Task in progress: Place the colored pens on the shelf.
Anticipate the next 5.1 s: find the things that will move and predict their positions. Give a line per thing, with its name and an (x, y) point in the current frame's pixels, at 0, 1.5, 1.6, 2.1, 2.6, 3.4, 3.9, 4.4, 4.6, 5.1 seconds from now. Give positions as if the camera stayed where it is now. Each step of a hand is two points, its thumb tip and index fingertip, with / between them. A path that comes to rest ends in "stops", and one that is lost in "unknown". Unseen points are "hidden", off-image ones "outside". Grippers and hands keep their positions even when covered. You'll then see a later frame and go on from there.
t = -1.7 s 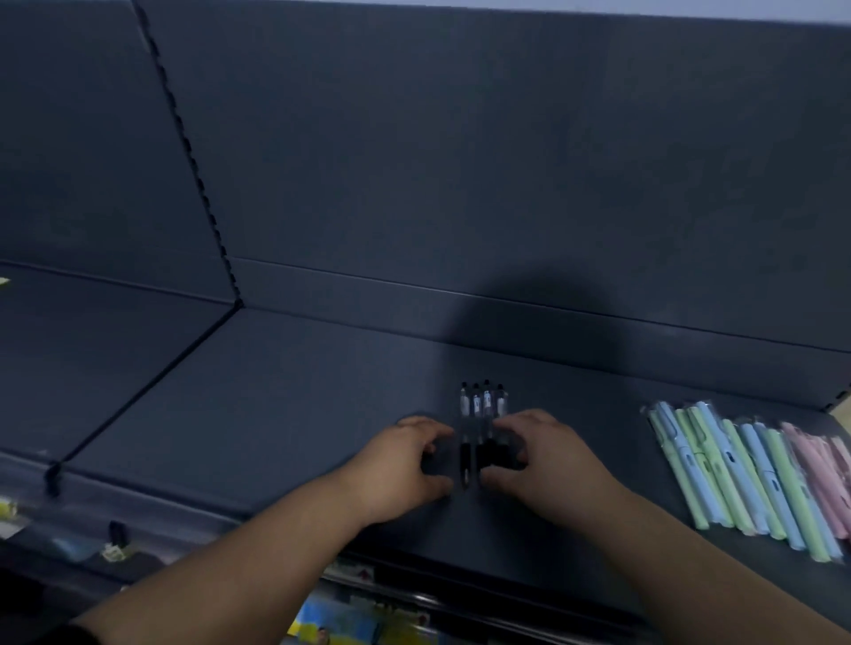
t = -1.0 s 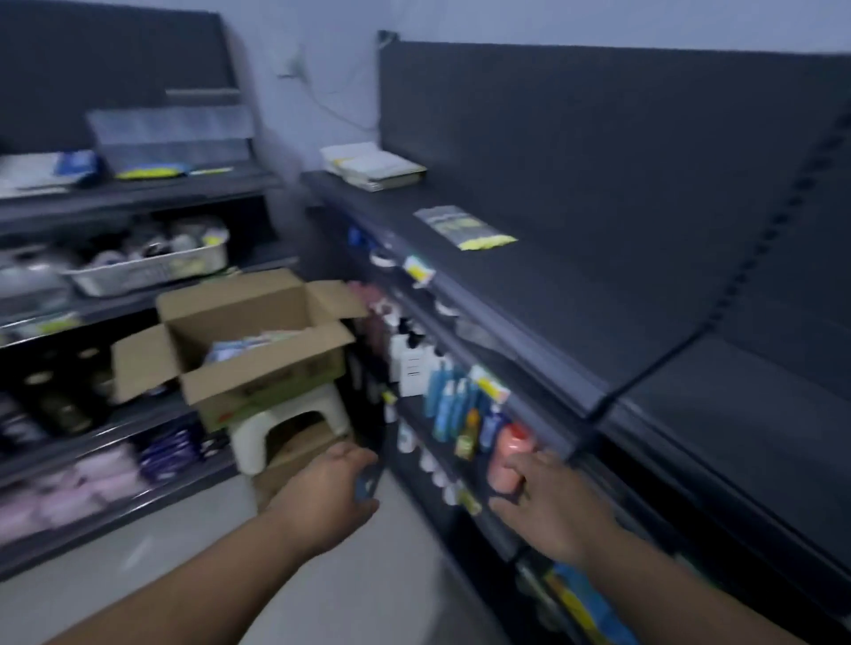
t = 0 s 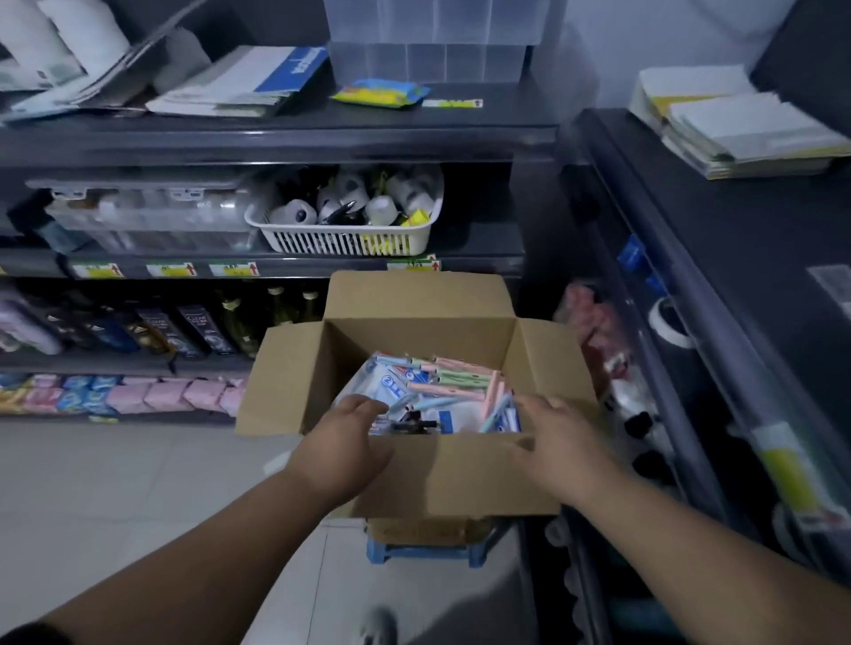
bunch of green and pink pens: (459, 380) (448, 380) (449, 378) (450, 353) (544, 369) hidden hidden hidden hidden hidden
bunch of pink and blue pens: (495, 399) (473, 399) (473, 397) (485, 370) (608, 421) hidden hidden hidden hidden hidden
left hand: (390, 442)/(388, 399) (424, 392)/(423, 372) (427, 389)/(427, 370) (445, 357)/(439, 350) (556, 385)/(556, 383) unknown
right hand: (501, 442)/(509, 392) (460, 409)/(477, 407) (458, 409)/(474, 407) (475, 367)/(474, 371) (597, 389)/(589, 395) unknown

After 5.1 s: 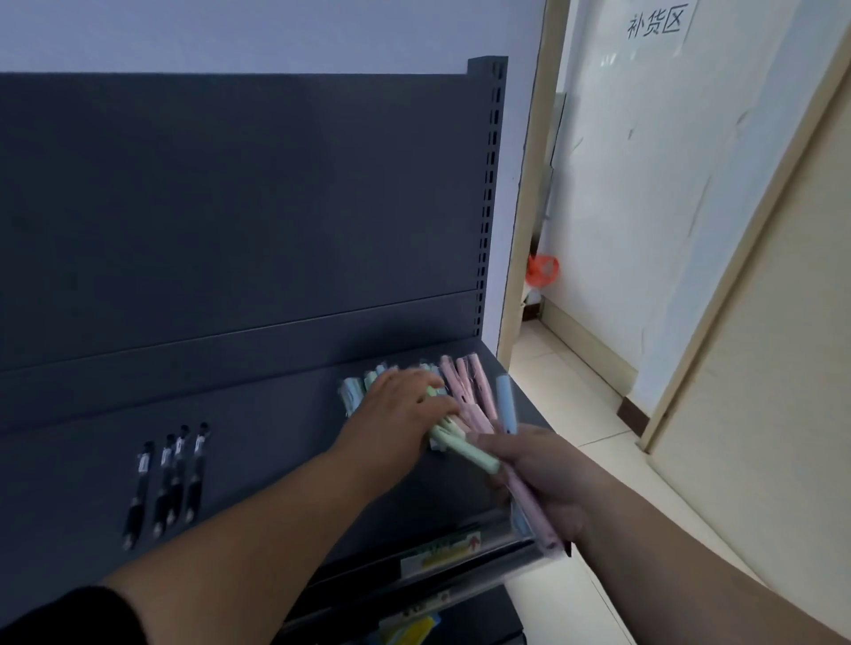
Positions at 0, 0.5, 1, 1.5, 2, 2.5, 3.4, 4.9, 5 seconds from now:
bunch of green and pink pens: (459, 442) (425, 400) (426, 409) (422, 398) (429, 399) (427, 399) (427, 399) hidden hidden
bunch of pink and blue pens: (516, 472) (468, 412) (482, 389) (458, 395) (472, 388) (468, 389) (468, 389) hidden hidden
left hand: (421, 443)/(452, 412) (413, 371)/(413, 375) (418, 387)/(427, 365) (443, 408)/(427, 380) (465, 453)/(445, 385) (451, 444)/(427, 380) outside/(180, 635) unknown
right hand: (461, 442)/(463, 448) (437, 389)/(442, 396) (447, 349)/(454, 383) (461, 391)/(422, 380) (467, 378)/(447, 368) (460, 446)/(444, 369) (299, 541)/(281, 483) unknown

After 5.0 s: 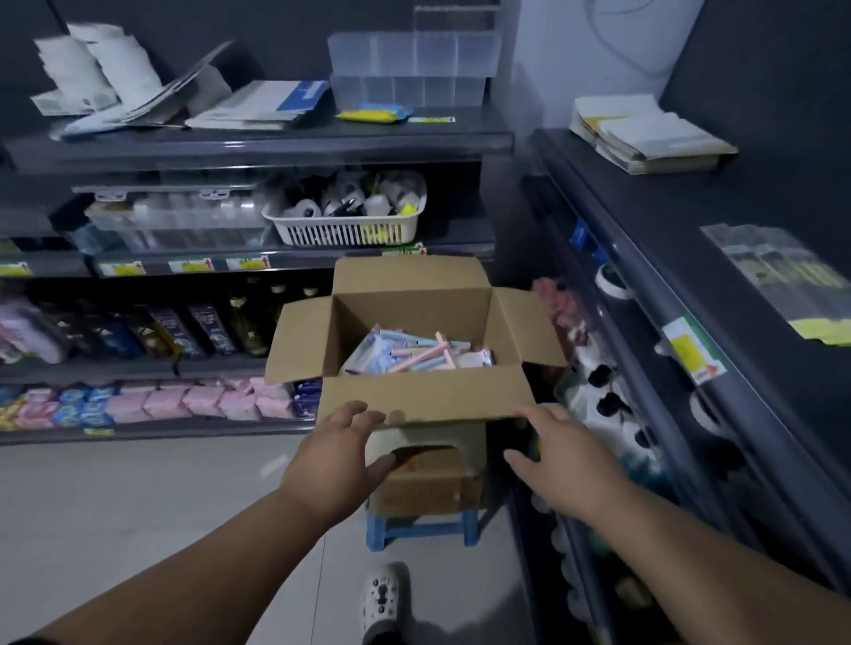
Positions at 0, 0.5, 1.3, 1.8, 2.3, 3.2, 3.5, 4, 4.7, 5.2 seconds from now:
bunch of green, blue and pink pens: (410, 350) (410, 350) (434, 352) (426, 350) (422, 344) (432, 358) (432, 363) (425, 330) (576, 355) hidden
larger bunch of pink and blue pens: (436, 352) (436, 352) (452, 350) (447, 357) (447, 359) (468, 358) (469, 357) (461, 318) (633, 401) hidden
left hand: (397, 453)/(386, 408) (387, 351)/(382, 330) (443, 350)/(423, 339) (438, 350)/(424, 351) (431, 349)/(427, 339) (432, 359)/(422, 349) (428, 367)/(414, 358) (424, 336)/(411, 337) (585, 369)/(593, 360) unknown
right hand: (504, 444)/(514, 399) (444, 345)/(451, 328) (452, 343)/(453, 344) (434, 350)/(432, 355) (428, 341)/(425, 356) (452, 347)/(451, 355) (454, 347)/(453, 353) (451, 311)/(446, 316) (626, 369)/(612, 381) unknown

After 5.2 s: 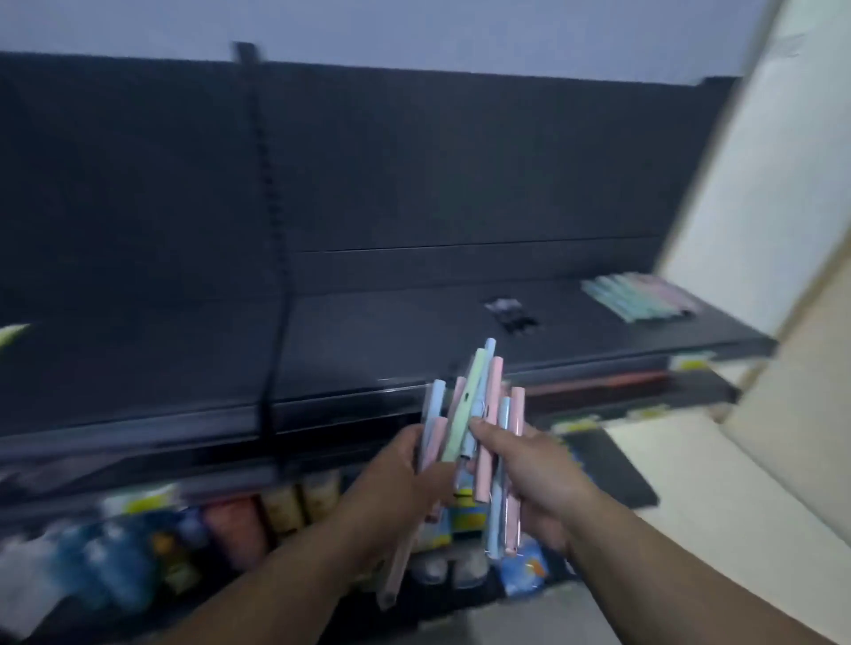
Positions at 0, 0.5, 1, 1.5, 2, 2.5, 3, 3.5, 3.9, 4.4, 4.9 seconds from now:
bunch of green, blue and pink pens: (439, 446) (678, 394) (626, 278) (587, 284) (598, 303) (597, 300) (601, 298) (607, 296) (608, 297) (606, 296) (621, 276)
larger bunch of pink and blue pens: (497, 450) (692, 430) (662, 299) (609, 297) (591, 307) (610, 322) (613, 323) (617, 325) (628, 319) (619, 318) (619, 318)
left hand: (454, 466)/(456, 445) (697, 403)/(697, 395) (642, 275)/(639, 276) (600, 275)/(595, 279) (607, 295)/(604, 300) (608, 290)/(603, 296) (613, 289)/(607, 293) (617, 288)/(615, 289) (618, 289)/(616, 288) (618, 288)/(612, 290) (641, 275)/(630, 265)
right hand: (468, 424)/(458, 430) (703, 390)/(688, 397) (677, 285)/(680, 293) (640, 270)/(629, 270) (624, 284)/(609, 282) (644, 296)/(621, 291) (654, 296)/(629, 289) (669, 295)/(635, 281) (690, 337)/(653, 280) (655, 314)/(630, 280) (640, 249)/(629, 257)

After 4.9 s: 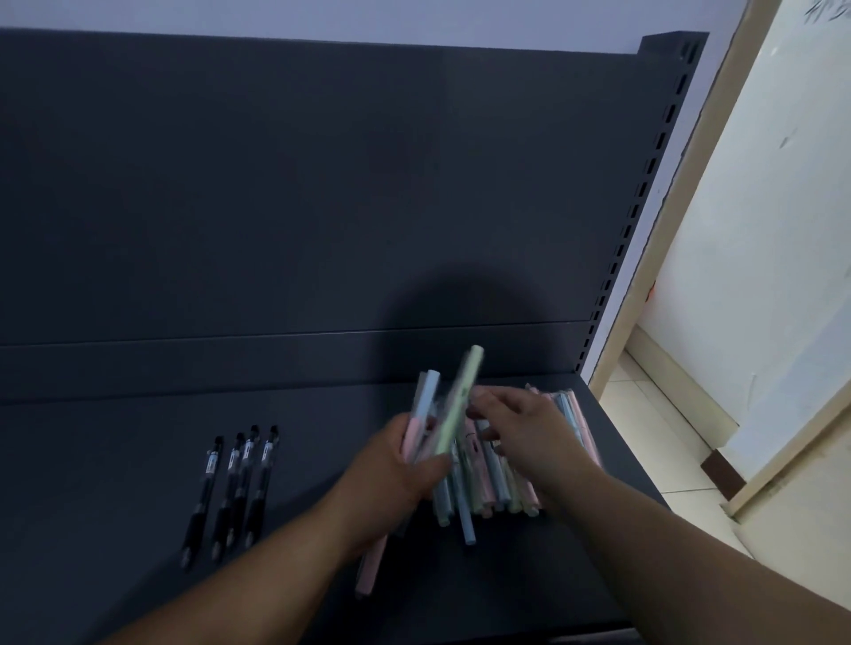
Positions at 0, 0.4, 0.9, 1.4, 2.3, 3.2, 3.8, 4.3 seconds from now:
bunch of green, blue and pink pens: (420, 446) (422, 457) (453, 454) (487, 469) (510, 386) (507, 449) (498, 452) (498, 452)
left hand: (455, 450)/(446, 421) (444, 431)/(451, 441) (477, 417)/(485, 425) (520, 426)/(532, 444) (473, 386)/(489, 381) (514, 518)/(501, 430) (493, 534)/(497, 434) outside/(228, 586)
right hand: (474, 387)/(463, 395) (536, 378)/(527, 392) (556, 453)/(517, 447) (526, 383)/(510, 386) (576, 375)/(580, 371) (516, 522)/(498, 428) (516, 531)/(495, 438) (320, 585)/(314, 523)

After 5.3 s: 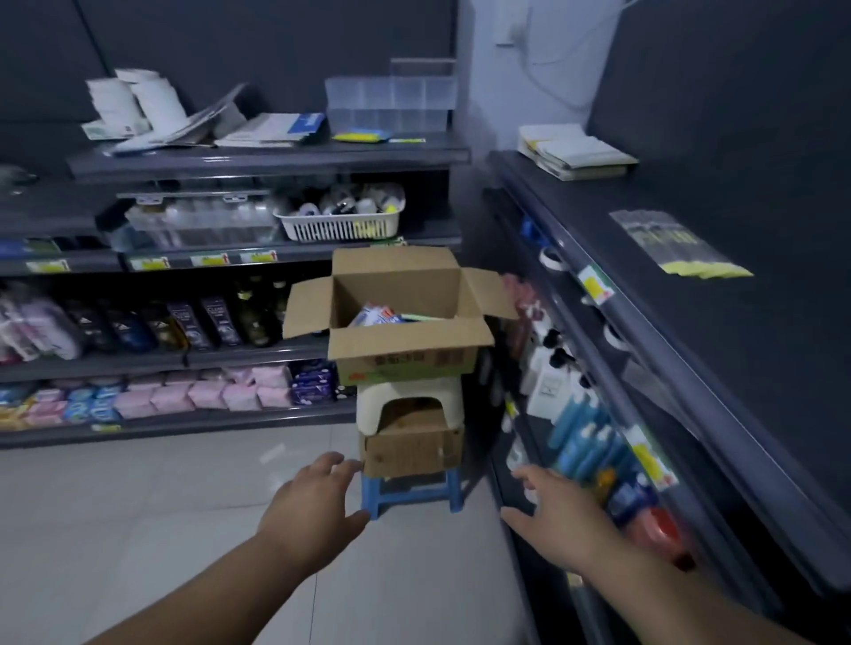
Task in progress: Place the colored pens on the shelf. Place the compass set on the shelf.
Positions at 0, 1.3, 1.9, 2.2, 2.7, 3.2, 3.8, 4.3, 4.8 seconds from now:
stack of blue and white compass set packets: hidden (426, 323) (435, 324) (428, 319) (440, 320) (423, 311) (430, 260) (554, 221) (747, 260)
left hand: (376, 502)/(367, 447) (403, 322)/(403, 311) (428, 340)/(421, 335) (410, 328)/(412, 321) (434, 335)/(423, 335) (412, 313)/(409, 313) (420, 248)/(427, 259) (544, 215)/(548, 211) (739, 252)/(736, 254)
right hand: (500, 504)/(511, 466) (439, 322)/(435, 315) (447, 316)/(440, 306) (442, 311)/(440, 300) (452, 315)/(450, 307) (438, 308)/(448, 304) (435, 260)/(432, 264) (565, 222)/(562, 230) (777, 266)/(768, 265)

